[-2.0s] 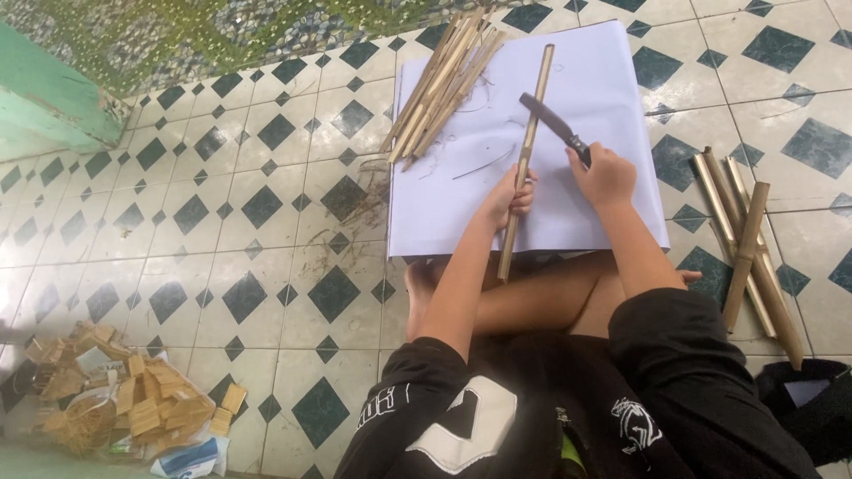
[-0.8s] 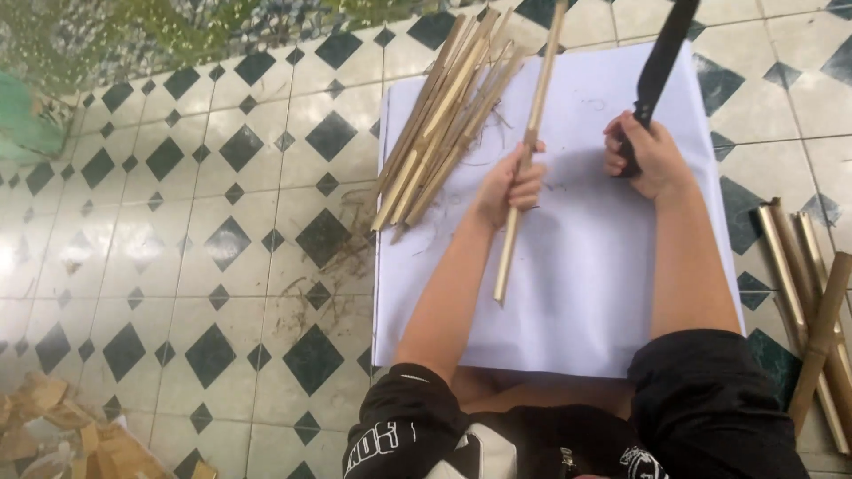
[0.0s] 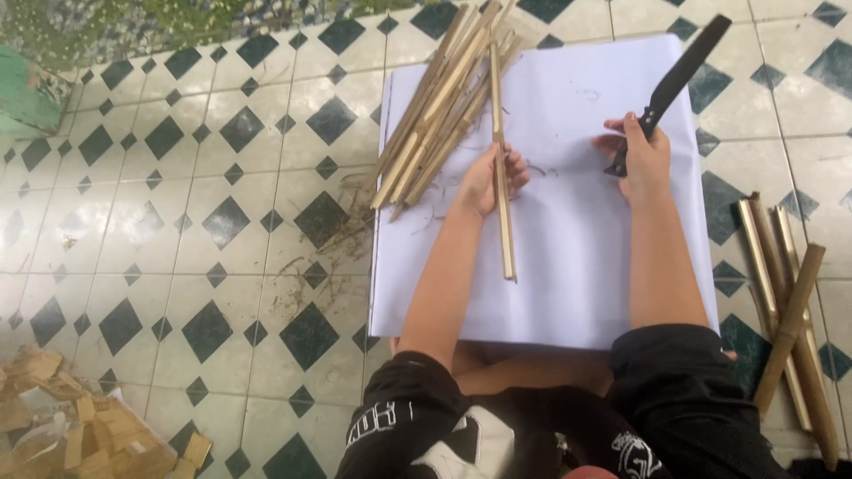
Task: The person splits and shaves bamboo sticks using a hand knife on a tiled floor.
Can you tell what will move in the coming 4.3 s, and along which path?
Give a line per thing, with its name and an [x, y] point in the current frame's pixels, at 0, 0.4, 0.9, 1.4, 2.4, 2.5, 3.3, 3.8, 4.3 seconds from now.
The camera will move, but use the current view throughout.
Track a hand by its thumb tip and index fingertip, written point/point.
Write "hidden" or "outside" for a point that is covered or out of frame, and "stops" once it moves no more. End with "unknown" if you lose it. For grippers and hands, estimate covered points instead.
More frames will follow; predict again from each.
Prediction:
long split bamboo strip: [501, 157] [475, 107] [409, 80] [409, 75] [407, 71] [421, 47] [512, 147] [523, 140] [546, 120]
black-handled knife: [666, 93] [656, 46] [610, 17] [598, 20] [599, 23] [600, 24] [612, 67] [679, 51] [612, 88]
left hand: [493, 139]/[507, 146] [479, 86]/[484, 100] [417, 52]/[412, 57] [418, 57]/[416, 62] [416, 55]/[416, 63] [427, 50]/[421, 54] [520, 134]/[516, 128] [525, 118]/[528, 124] [539, 113]/[572, 115]
right hand: [634, 112]/[624, 123] [642, 78]/[650, 88] [633, 51]/[639, 43] [629, 42]/[634, 39] [631, 48]/[636, 44] [634, 45]/[636, 38] [637, 99]/[642, 96] [645, 66]/[628, 78] [597, 85]/[602, 84]

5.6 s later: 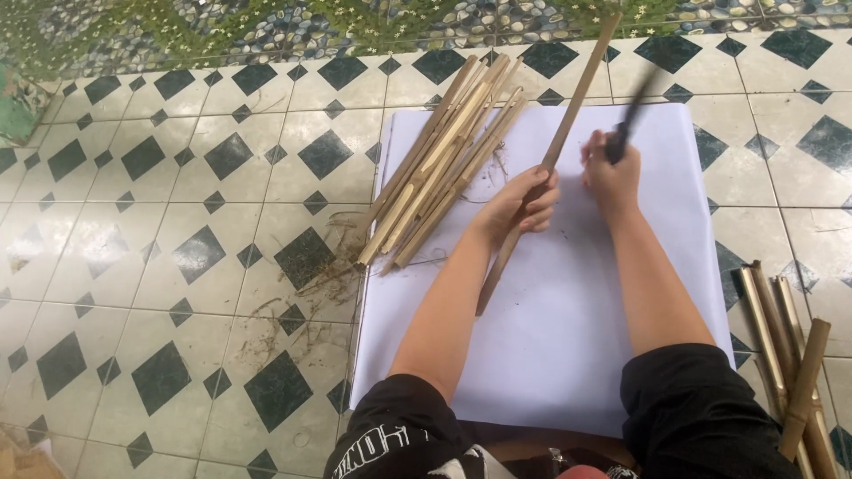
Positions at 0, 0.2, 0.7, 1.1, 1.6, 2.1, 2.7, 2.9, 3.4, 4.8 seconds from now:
long split bamboo strip: [549, 166] [554, 182] [576, 221] [575, 232] [568, 235] [561, 239] [532, 235] [529, 230] [556, 219] [602, 137]
black-handled knife: [631, 113] [658, 101] [585, 120] [569, 124] [558, 130] [554, 131] [605, 112] [640, 101] [696, 106] [669, 140]
left hand: [544, 167]/[550, 181] [555, 174]/[567, 188] [538, 165]/[539, 151] [536, 164]/[532, 146] [533, 168]/[531, 153] [529, 170]/[533, 161] [494, 148]/[492, 166] [481, 147]/[481, 164] [474, 148]/[477, 164] [508, 147]/[495, 136]
right hand: [603, 127]/[590, 147] [610, 125]/[585, 129] [561, 158]/[558, 170] [553, 171]/[551, 179] [542, 177]/[539, 184] [543, 176]/[542, 190] [584, 139]/[564, 155] [616, 126]/[593, 140] [671, 116]/[632, 129] [692, 125]/[668, 134]

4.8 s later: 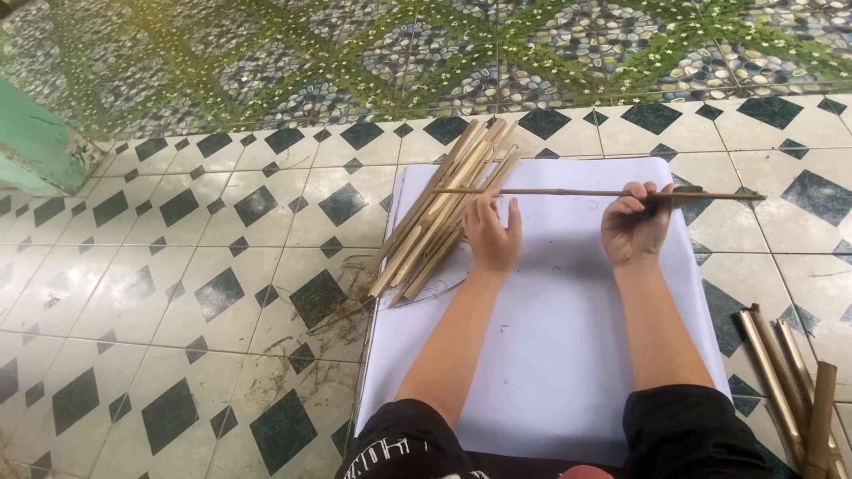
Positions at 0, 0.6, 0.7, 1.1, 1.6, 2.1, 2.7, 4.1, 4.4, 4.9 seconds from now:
long split bamboo strip: [596, 193] [573, 215] [574, 214] [560, 190] [530, 232] [537, 222] [544, 222] [550, 228] stops
black-handled knife: [658, 197] [635, 186] [637, 190] [655, 197] [644, 151] [541, 214] [552, 207] [575, 203] [566, 204] [591, 171]
left hand: [513, 200]/[501, 190] [535, 220]/[535, 209] [530, 221]/[534, 216] [526, 205]/[520, 212] [530, 227]/[537, 234] [530, 221]/[535, 232] [555, 239]/[545, 241] [541, 214]/[549, 247] [547, 221]/[550, 255] [535, 216]/[543, 246]
right hand: [677, 184]/[656, 191] [636, 183]/[627, 206] [638, 181]/[625, 201] [642, 184]/[623, 193] [614, 178]/[601, 187] [560, 225]/[568, 231] [578, 213]/[577, 227] [601, 208]/[602, 213] [597, 200]/[597, 213] [599, 195]/[610, 203]

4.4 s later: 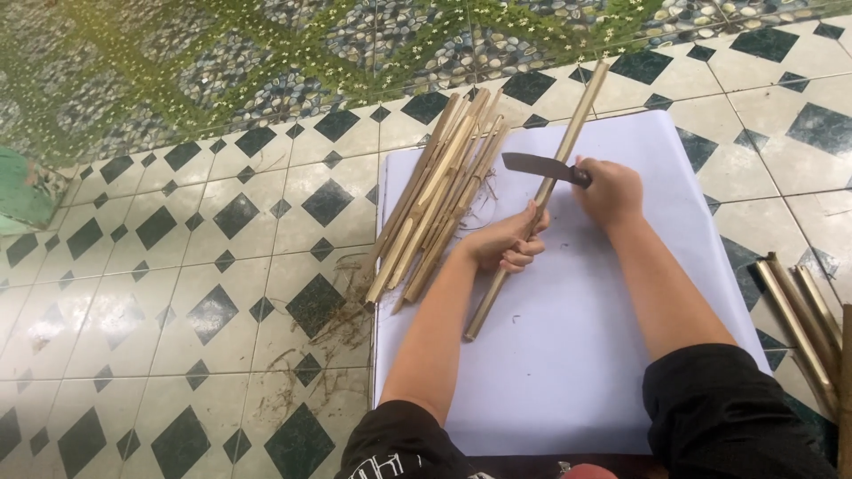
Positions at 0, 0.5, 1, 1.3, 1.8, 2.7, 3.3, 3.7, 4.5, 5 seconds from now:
long split bamboo strip: [538, 205] [534, 201] [518, 184] [510, 180] [523, 183] [525, 181] [545, 194] [540, 182] [546, 190] [550, 193]
black-handled knife: [551, 169] [573, 130] [536, 150] [538, 152] [532, 178] [530, 185] [571, 133] [549, 178] [568, 153] [562, 158]
left hand: [531, 192]/[539, 228] [519, 188]/[531, 218] [508, 183]/[534, 179] [502, 182]/[527, 185] [515, 182]/[526, 202] [538, 203]/[528, 205] [559, 211]/[544, 215] [551, 206]/[540, 208] [561, 213]/[546, 214] [560, 210]/[548, 216]
right hand: [583, 160]/[584, 175] [584, 155]/[597, 161] [569, 169]/[574, 158] [568, 173]/[581, 170] [562, 186]/[567, 181] [565, 167]/[568, 185] [604, 151]/[603, 164] [584, 157]/[585, 175] [598, 164]/[605, 169] [598, 163]/[602, 161]

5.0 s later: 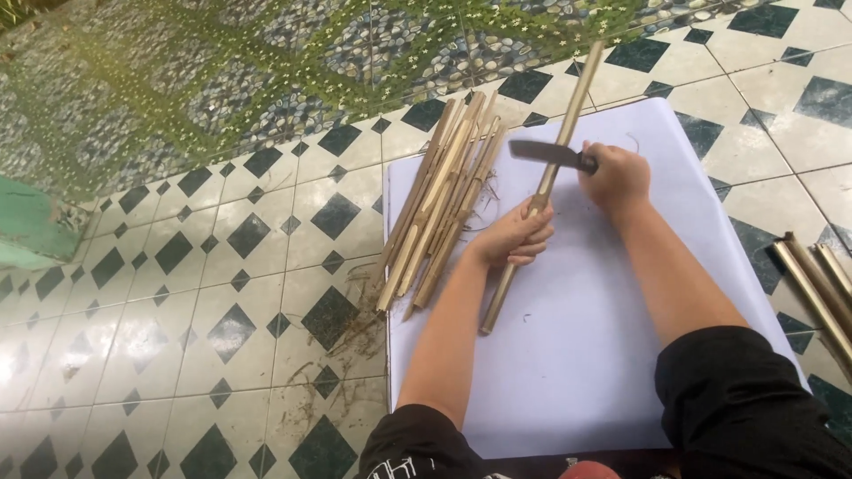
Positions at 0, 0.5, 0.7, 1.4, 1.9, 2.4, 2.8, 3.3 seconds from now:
long split bamboo strip: [543, 192] [542, 193] [544, 189] [539, 192] [521, 184] [515, 175] [525, 172] [521, 169]
black-handled knife: [558, 156] [565, 139] [603, 106] [567, 139] [540, 165] [553, 149] [540, 179] [533, 186]
left hand: [554, 208]/[543, 215] [530, 185]/[539, 218] [527, 183]/[537, 220] [523, 184]/[531, 227] [510, 183]/[537, 204] [510, 180]/[519, 200] [512, 179]/[523, 199] [512, 182]/[535, 184]
right hand: [594, 158]/[598, 156] [597, 147]/[607, 149] [604, 144]/[617, 139] [590, 148]/[604, 148] [573, 157]/[587, 164] [591, 156]/[596, 165] [571, 176]/[578, 181] [568, 173]/[574, 176]

